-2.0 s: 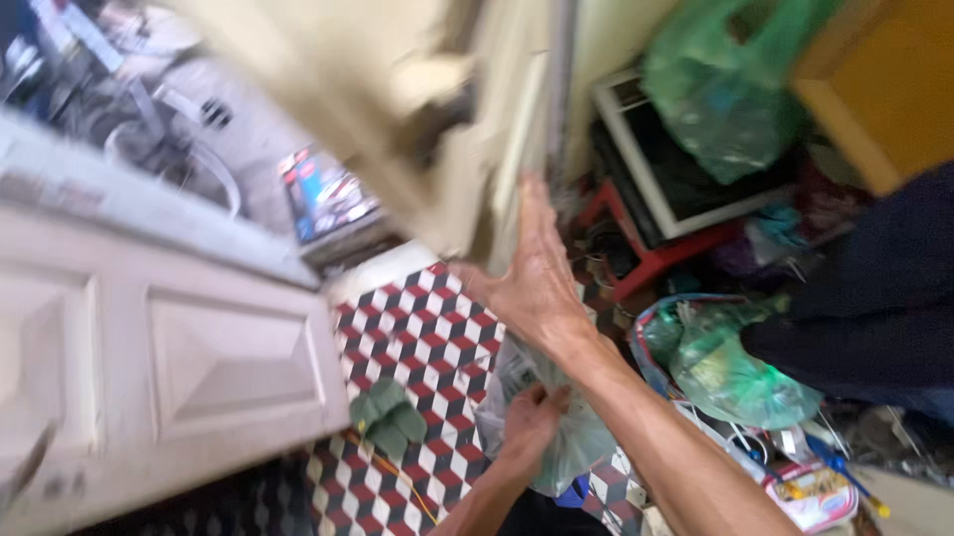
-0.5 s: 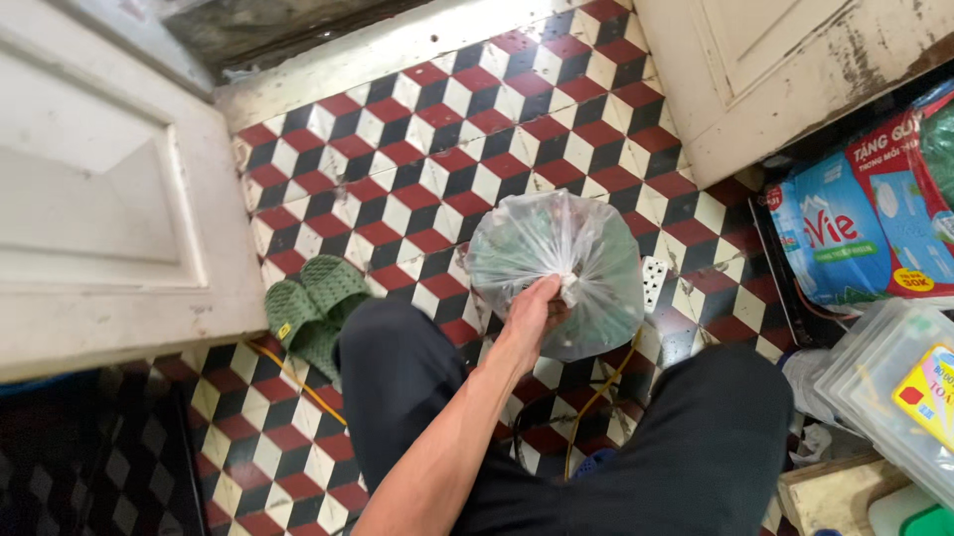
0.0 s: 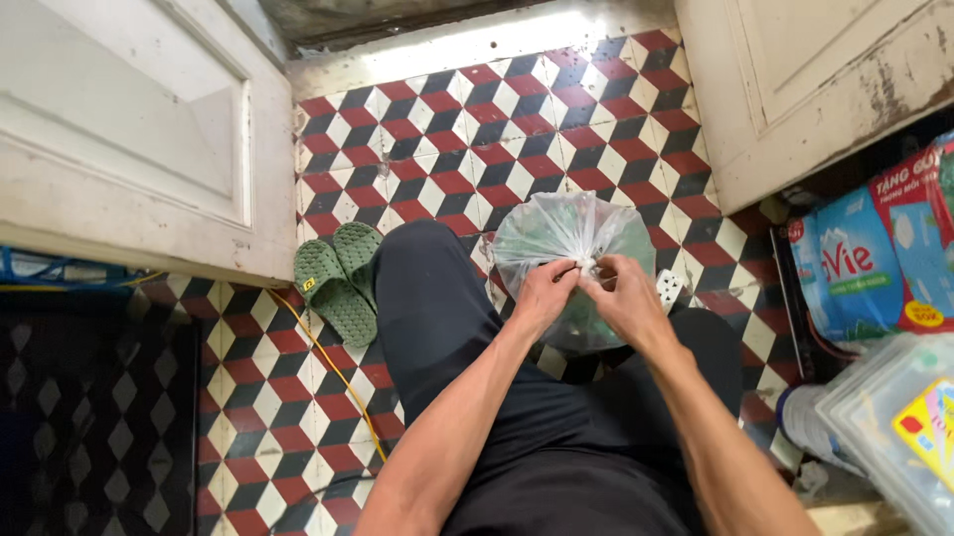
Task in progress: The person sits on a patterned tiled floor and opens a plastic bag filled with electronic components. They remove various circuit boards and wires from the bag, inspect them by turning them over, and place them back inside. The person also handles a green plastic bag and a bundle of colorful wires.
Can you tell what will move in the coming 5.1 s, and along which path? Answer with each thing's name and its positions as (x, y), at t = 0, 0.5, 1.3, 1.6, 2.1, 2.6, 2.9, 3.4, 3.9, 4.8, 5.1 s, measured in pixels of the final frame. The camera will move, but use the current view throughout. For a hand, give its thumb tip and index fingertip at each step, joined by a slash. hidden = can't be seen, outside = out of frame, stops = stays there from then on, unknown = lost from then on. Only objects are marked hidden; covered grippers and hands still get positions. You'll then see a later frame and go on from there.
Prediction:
translucent plastic bag of circuit boards: (574, 268) (579, 259) (573, 255) (594, 271) (588, 256) (583, 270) (583, 278) (581, 278) (590, 268) (576, 284) (581, 283)
circuit board with finned metal heat sink: hidden hidden hidden (611, 235) (611, 235) (611, 235) (611, 235) (611, 235) (631, 231) (626, 252) (640, 242)
long green circuit board: hidden hidden hidden (571, 268) (571, 268) (571, 268) (588, 302) (581, 310) (627, 267) (619, 267) (635, 253)
left hand: (580, 272)/(576, 261) (584, 270)/(587, 261) (566, 264)/(577, 270) (525, 174)/(535, 180) (553, 159)/(530, 177) (546, 199)/(538, 212) (561, 316)/(568, 291) (519, 323)/(552, 299) (582, 285)/(580, 264) (543, 211)/(571, 243) (543, 224)/(580, 243)
right hand: (578, 283)/(597, 266) (599, 283)/(605, 282) (595, 292)/(600, 275) (660, 350)/(673, 343) (567, 269)/(563, 260) (566, 356)/(563, 361) (606, 352)/(614, 358) (619, 292)/(626, 278) (632, 328)/(645, 307) (559, 343)/(561, 339) (563, 354)/(563, 346)

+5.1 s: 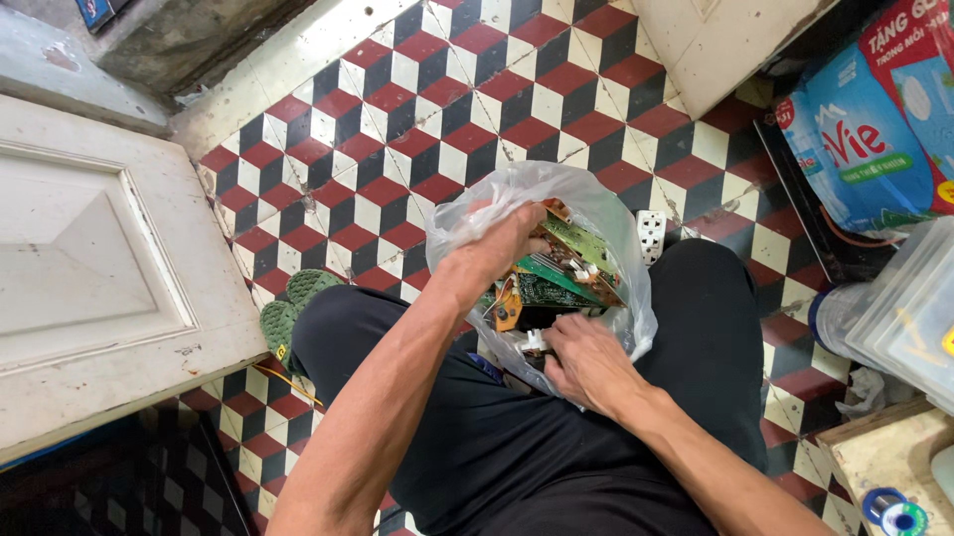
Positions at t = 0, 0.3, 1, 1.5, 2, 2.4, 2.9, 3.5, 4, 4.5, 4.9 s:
translucent plastic bag of circuit boards: (544, 274) (539, 271) (563, 249) (573, 234) (565, 240) (558, 246) (551, 243) (546, 250) (549, 239) (565, 245) (560, 253)
circuit board with finned metal heat sink: (569, 246) (560, 237) (574, 209) (576, 184) (568, 199) (559, 223) (527, 233) (525, 232) (526, 225) (557, 227) (579, 228)
left hand: (478, 227)/(529, 229) (506, 235)/(529, 217) (494, 172)/(532, 180) (500, 167)/(544, 169) (539, 203)/(536, 201) (497, 239)/(504, 243) (513, 198)/(517, 180) (527, 155)/(531, 177) (511, 166)/(526, 162) (539, 198)/(540, 209) (568, 187)/(564, 188)
right hand: (548, 358)/(547, 345) (554, 346)/(541, 328) (648, 256)/(652, 228) (634, 242)/(642, 213) (629, 228)/(632, 239) (633, 224)/(634, 241) (596, 237)/(588, 222) (587, 260)/(573, 245) (567, 226)/(577, 209) (605, 221)/(628, 201) (597, 242)/(583, 230)

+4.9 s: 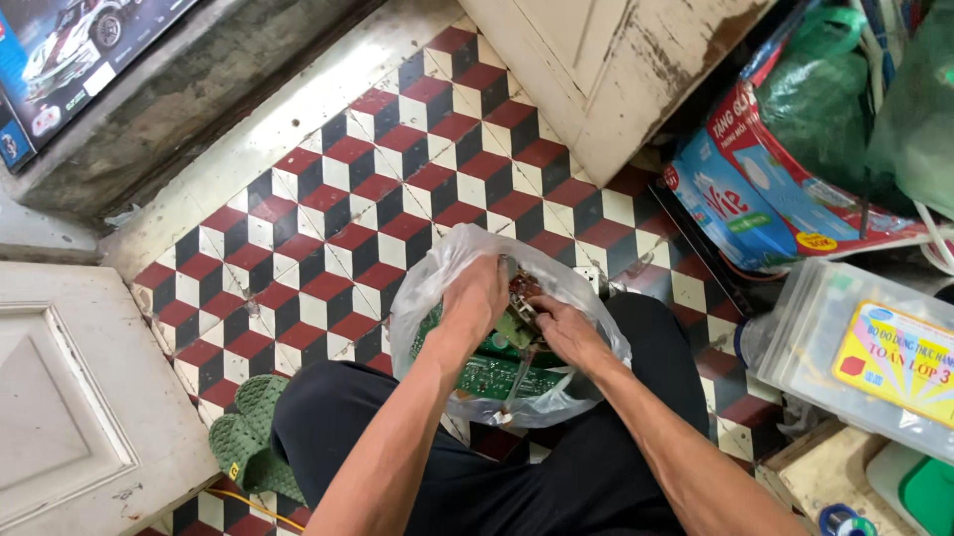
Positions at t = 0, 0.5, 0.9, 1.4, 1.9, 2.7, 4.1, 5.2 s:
translucent plastic bag of circuit boards: (507, 328) (506, 335) (501, 339) (494, 341) (499, 340) (491, 342) (491, 347) (471, 348)
circuit board with finned metal heat sink: (519, 305) (526, 313) (527, 317) (520, 332) (507, 319) (511, 317) (511, 317) (449, 345)
left hand: (503, 267)/(501, 267) (507, 295)/(490, 288) (438, 288)/(454, 286) (522, 297)/(508, 304) (482, 276)/(476, 267) (495, 276)/(468, 255) (490, 261)/(484, 272) (414, 343)/(401, 305)
right hand: (539, 313)/(525, 301) (551, 305)/(552, 293) (532, 262)/(525, 257) (540, 302)/(526, 292) (533, 313)/(521, 311) (510, 384)/(493, 363) (497, 353)/(497, 336) (458, 373)/(454, 317)

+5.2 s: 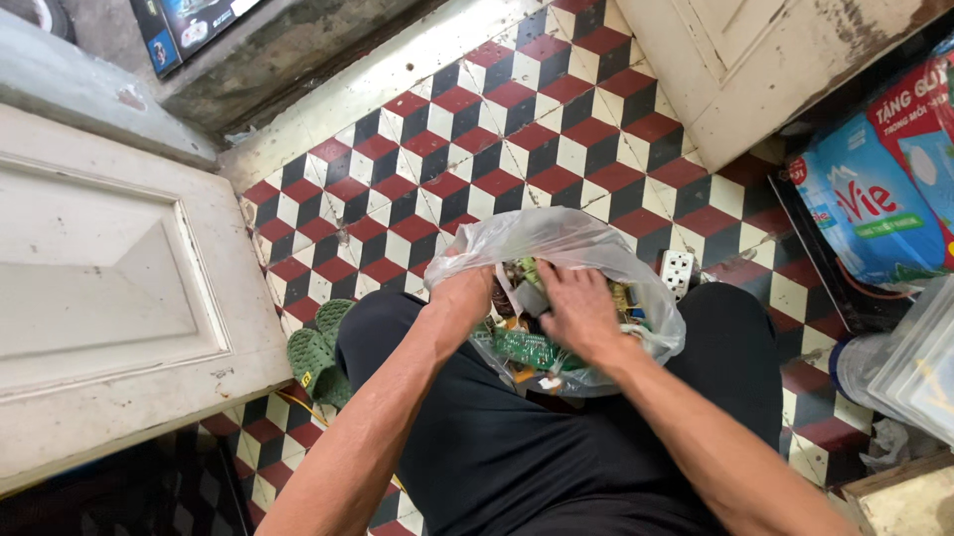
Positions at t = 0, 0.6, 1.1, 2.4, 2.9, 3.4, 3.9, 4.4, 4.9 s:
translucent plastic bag of circuit boards: (555, 301) (570, 289) (570, 287) (583, 292) (579, 293) (576, 288) (566, 295) stops
rectangular green and yellow circuit board with red LEDs: hidden hidden hidden hidden hidden (570, 297) (568, 318) (556, 316) (560, 318)
circuit board with finned metal heat sink: (537, 292) (580, 256) (575, 253) (593, 249) (596, 251) (596, 248) (578, 254) stops
left hand: (496, 288)/(488, 250) (488, 275)/(484, 244) (479, 273)/(488, 240) (519, 275)/(511, 269) (512, 292)/(503, 275) (540, 301)/(537, 288) (531, 321)/(540, 318) (513, 334)/(527, 323) (504, 358)/(503, 320)
right hand: (538, 322)/(543, 268) (588, 272)/(610, 260) (590, 271)/(600, 251) (612, 259)/(633, 259) (614, 259)/(629, 253) (616, 256)/(629, 257) (630, 258)/(634, 252) (649, 266)/(606, 279) (616, 305)/(601, 254)

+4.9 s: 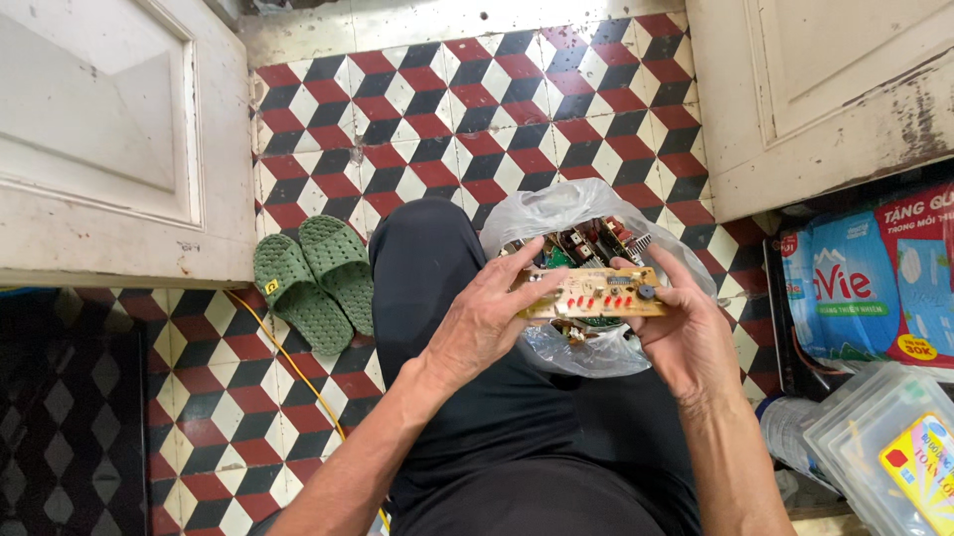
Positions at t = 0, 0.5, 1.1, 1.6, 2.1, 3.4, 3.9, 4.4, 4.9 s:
translucent plastic bag of circuit boards: (593, 277) (593, 277) (593, 277) (593, 277) (593, 277) (593, 288) (597, 282) (605, 274) (612, 268)
rectangular green and yellow circuit board with red LEDs: (593, 293) (596, 289) (598, 289) (594, 289) (593, 289) (658, 268) stops
left hand: (540, 311)/(563, 272) (558, 321)/(545, 241) (565, 323)/(547, 256) (571, 325)/(550, 263) (568, 323)/(547, 261) (500, 227)/(511, 197) (486, 236)/(496, 182) (486, 268)/(481, 213) (488, 278)/(482, 223)
right hand: (660, 294)/(651, 247) (665, 297)/(659, 245) (666, 291)/(658, 252) (645, 290)/(649, 258) (646, 287)/(649, 254) (540, 287)/(540, 261) (545, 248)/(552, 248) (576, 234)/(583, 238) (575, 229)/(587, 243)

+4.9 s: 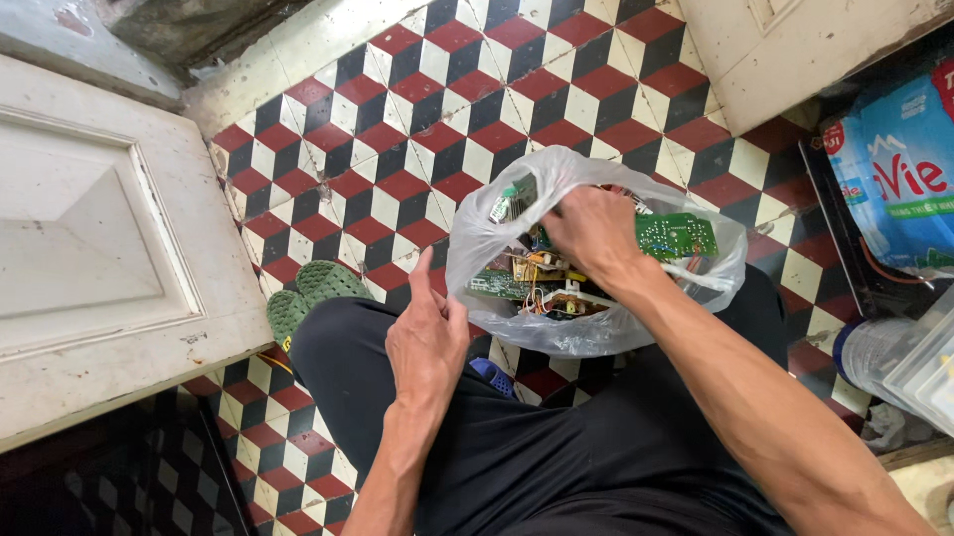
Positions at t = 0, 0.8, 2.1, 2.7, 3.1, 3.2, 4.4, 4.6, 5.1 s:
translucent plastic bag of circuit boards: (590, 253) (593, 247) (577, 263) (584, 263) (590, 277) (590, 277) (593, 256) (601, 257) (591, 259)
left hand: (449, 310)/(427, 253) (505, 315)/(496, 318) (501, 379)/(501, 394) (520, 367)/(514, 384) (492, 303)/(472, 226) (474, 289)/(465, 224) (454, 237)/(467, 184) (462, 232)/(472, 178) (455, 241)/(457, 184)
right hand: (547, 214)/(564, 225) (555, 205)/(579, 206) (608, 328)/(586, 289) (666, 339)/(649, 295) (578, 314)/(563, 310) (558, 312)/(544, 308) (552, 303)/(517, 293) (535, 266)/(518, 254) (464, 225)/(469, 214)

